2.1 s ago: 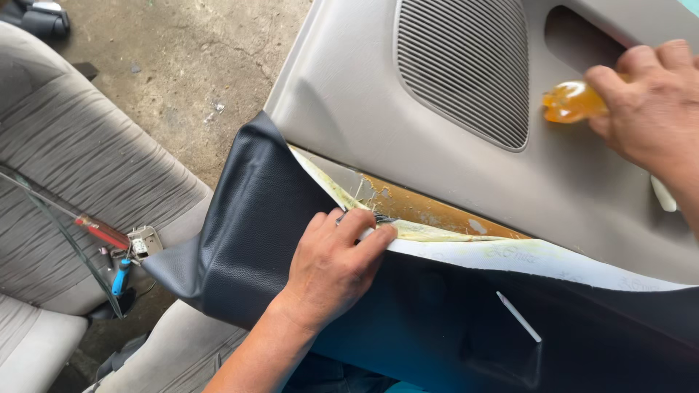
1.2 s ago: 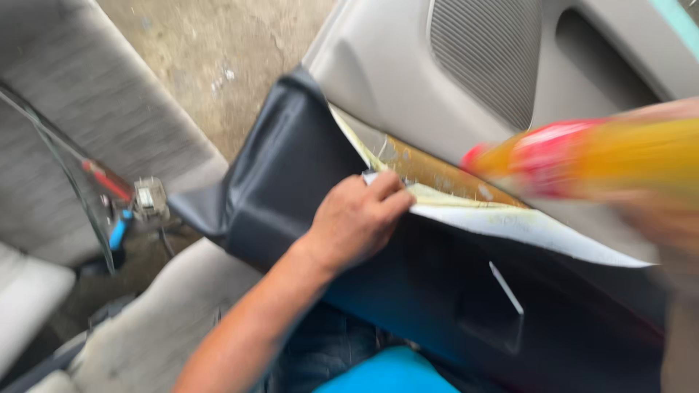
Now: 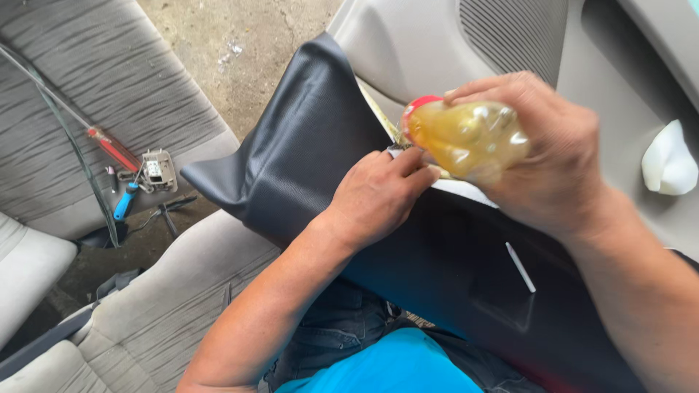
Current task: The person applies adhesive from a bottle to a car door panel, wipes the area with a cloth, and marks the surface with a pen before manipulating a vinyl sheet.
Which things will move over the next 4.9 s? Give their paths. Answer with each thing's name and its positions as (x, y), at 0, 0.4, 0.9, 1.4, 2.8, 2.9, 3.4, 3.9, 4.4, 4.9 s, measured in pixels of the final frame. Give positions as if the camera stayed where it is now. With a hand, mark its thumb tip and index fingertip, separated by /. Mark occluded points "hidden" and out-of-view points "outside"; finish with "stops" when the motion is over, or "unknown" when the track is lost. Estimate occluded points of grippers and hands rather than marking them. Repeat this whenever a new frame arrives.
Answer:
Coca-Cola bottle of yellow adhesive: (464, 139) (479, 151) (473, 145) (466, 115) (417, 84) (428, 94) (545, 110) (622, 177) (659, 154) (654, 150)
black vinyl sheet with white backing: (437, 240) (438, 244) (435, 248) (435, 245) (448, 246) (450, 247) (461, 248) (457, 239) (498, 238) (507, 242)
left hand: (419, 186)/(433, 177) (423, 188)/(432, 177) (408, 196)/(429, 170) (410, 196)/(430, 168) (402, 195)/(431, 166) (404, 196)/(430, 167) (411, 196)/(436, 172) (407, 193)/(433, 169) (466, 198)/(508, 162) (480, 218)/(514, 203)
right hand: (445, 157)/(467, 108) (459, 176)/(483, 128) (450, 172)/(462, 131) (451, 160)/(468, 130) (434, 90)/(450, 86) (434, 107)/(454, 88) (538, 144)/(565, 104) (592, 197)/(646, 159) (662, 178)/outside (679, 168)/outside

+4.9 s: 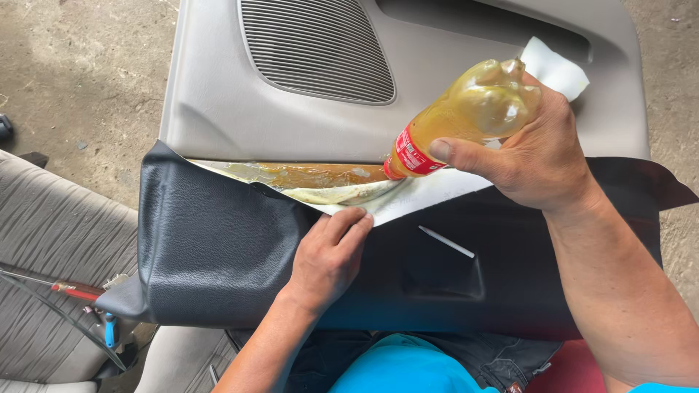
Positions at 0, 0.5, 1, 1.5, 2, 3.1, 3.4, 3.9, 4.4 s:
Coca-Cola bottle of yellow adhesive: (461, 118) (376, 160) (411, 117) (219, 120) (287, 118) (469, 59) (471, 44) stops
white foam wiping pad: (555, 70) (555, 70) (555, 70) (555, 70) (555, 70) (555, 70) (540, 81) (555, 70) (472, 108)
black vinyl sheet with white backing: (384, 251) (360, 255) (355, 259) (352, 264) (367, 265) (382, 257) (381, 253) (379, 250) (365, 262)
left hand: (357, 238)/(370, 217) (333, 218)/(338, 201) (309, 237)/(316, 215) (307, 237)/(311, 217) (303, 209)/(296, 216) (281, 231)/(241, 208) (279, 224)/(255, 203) (272, 223)/(251, 202) (281, 226)/(263, 201)
right hand: (435, 150)/(449, 110) (363, 186)/(368, 132) (409, 145)/(423, 98) (223, 148)/(232, 98) (275, 141)/(286, 101) (485, 82)/(458, 59) (540, 100)/(565, 78) (549, 82)/(562, 60) (504, 112)/(484, 96)

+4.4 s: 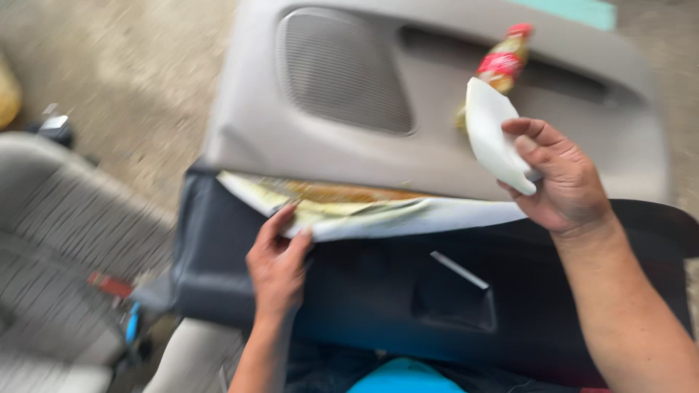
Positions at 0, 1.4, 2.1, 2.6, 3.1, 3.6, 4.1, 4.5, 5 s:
white foam wiping pad: (496, 136) (345, 170) (263, 181) (191, 166) (229, 181) (263, 187) (279, 184) (328, 180) (313, 179)
black vinyl sheet with white backing: (382, 273) (336, 273) (325, 282) (329, 286) (340, 281) (349, 278) (352, 277) (350, 277) (359, 273)
left hand: (307, 231)/(292, 207) (299, 224)/(288, 201) (299, 231)/(290, 209) (299, 232)/(291, 213) (304, 231)/(294, 213) (304, 227)/(295, 214) (302, 229)/(293, 215) (300, 232)/(291, 217) (305, 231)/(294, 224)
right hand: (527, 143)/(509, 127) (377, 177)/(356, 151) (285, 184)/(300, 181) (220, 167)/(220, 159) (273, 202)/(256, 182) (306, 199)/(286, 191) (325, 203)/(298, 194) (375, 200)/(343, 180) (350, 205)/(331, 188)

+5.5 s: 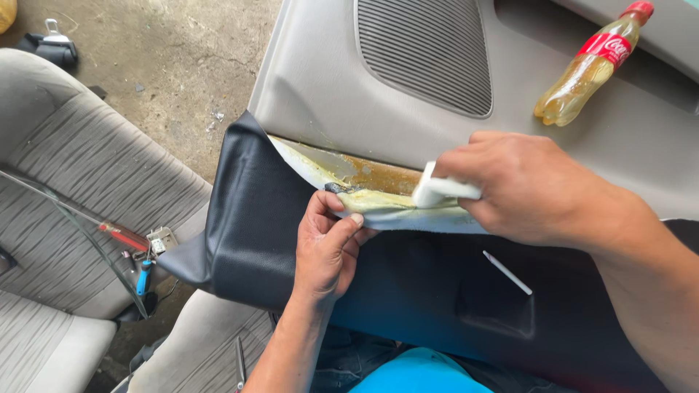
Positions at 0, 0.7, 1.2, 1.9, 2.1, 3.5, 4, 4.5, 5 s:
white foam wiping pad: (439, 188) (459, 189) (461, 186) (435, 180) (426, 181) (431, 180) (432, 182) (659, 102) (416, 252)
left hand: (356, 217)/(341, 207) (371, 210)/(347, 198) (365, 208)/(376, 192) (372, 207)/(388, 186) (397, 202)/(393, 185) (401, 223)/(408, 208) (402, 222)/(406, 201) (400, 218)/(409, 203) (403, 222)/(414, 199)
right hand: (456, 198)/(432, 180) (456, 200)/(463, 181) (456, 198)/(468, 185) (442, 204)/(438, 176) (431, 205)/(430, 181) (435, 192)/(440, 181) (434, 198)/(440, 186) (618, 143)/(639, 129) (441, 247)/(442, 232)

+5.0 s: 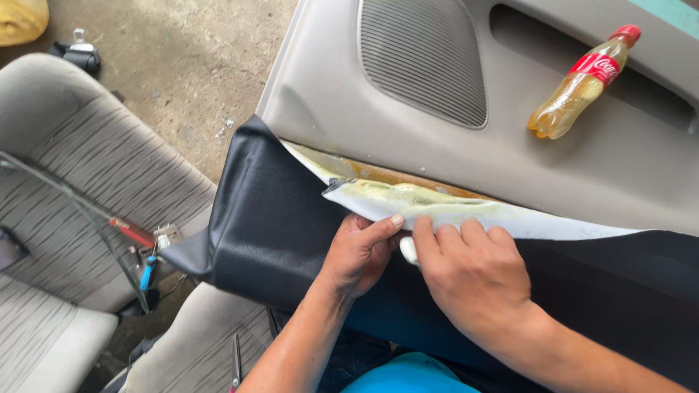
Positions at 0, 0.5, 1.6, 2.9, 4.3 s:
white foam wiping pad: (408, 250) (392, 254) (473, 333) (421, 273) (387, 203)
black vinyl sheet with white backing: (410, 278) (399, 289) (405, 254) (406, 292) (413, 282)
left hand: (397, 221)/(409, 200) (356, 199)/(397, 192) (364, 215)/(370, 199) (381, 220)/(392, 200) (381, 223)/(391, 209)
right hand: (433, 246)/(434, 232) (411, 248)/(421, 249) (473, 332)/(460, 297) (436, 269)/(441, 272) (403, 226)/(379, 208)

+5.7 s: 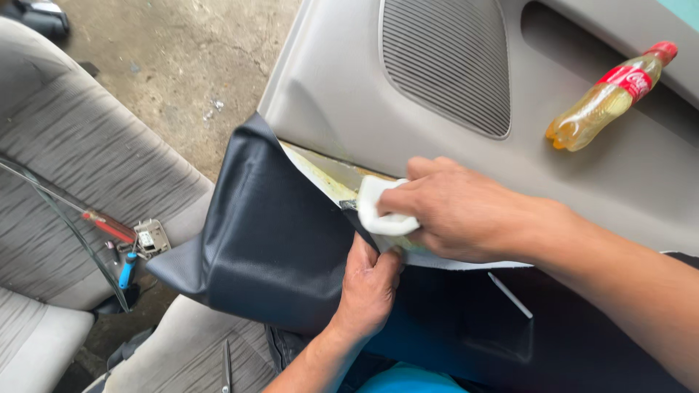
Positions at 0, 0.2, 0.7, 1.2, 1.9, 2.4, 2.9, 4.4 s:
Coca-Cola bottle of yellow adhesive: (609, 98) (609, 98) (609, 98) (609, 98) (609, 98) (609, 98) (609, 98) (464, 139)
white foam wiping pad: (382, 206) (426, 225) (461, 186) (630, 140) (679, 162) (662, 146) (649, 136) (649, 136)
black vinyl sheet with white backing: (421, 295) (420, 290) (425, 290) (427, 287) (453, 287) (451, 290) (447, 293) (429, 306)
left hand: (397, 252)/(397, 215) (398, 249)/(397, 218) (401, 248)/(404, 222) (395, 249)/(395, 222) (387, 246)/(382, 217) (384, 241)/(380, 214) (390, 246)/(388, 215) (391, 251)/(394, 224)
right hand: (411, 234)/(394, 222) (469, 252)/(428, 228) (505, 239)/(464, 206) (599, 167)/(606, 152) (613, 167)/(619, 170) (642, 160)/(652, 158) (645, 151)/(652, 138) (481, 144)/(440, 130)

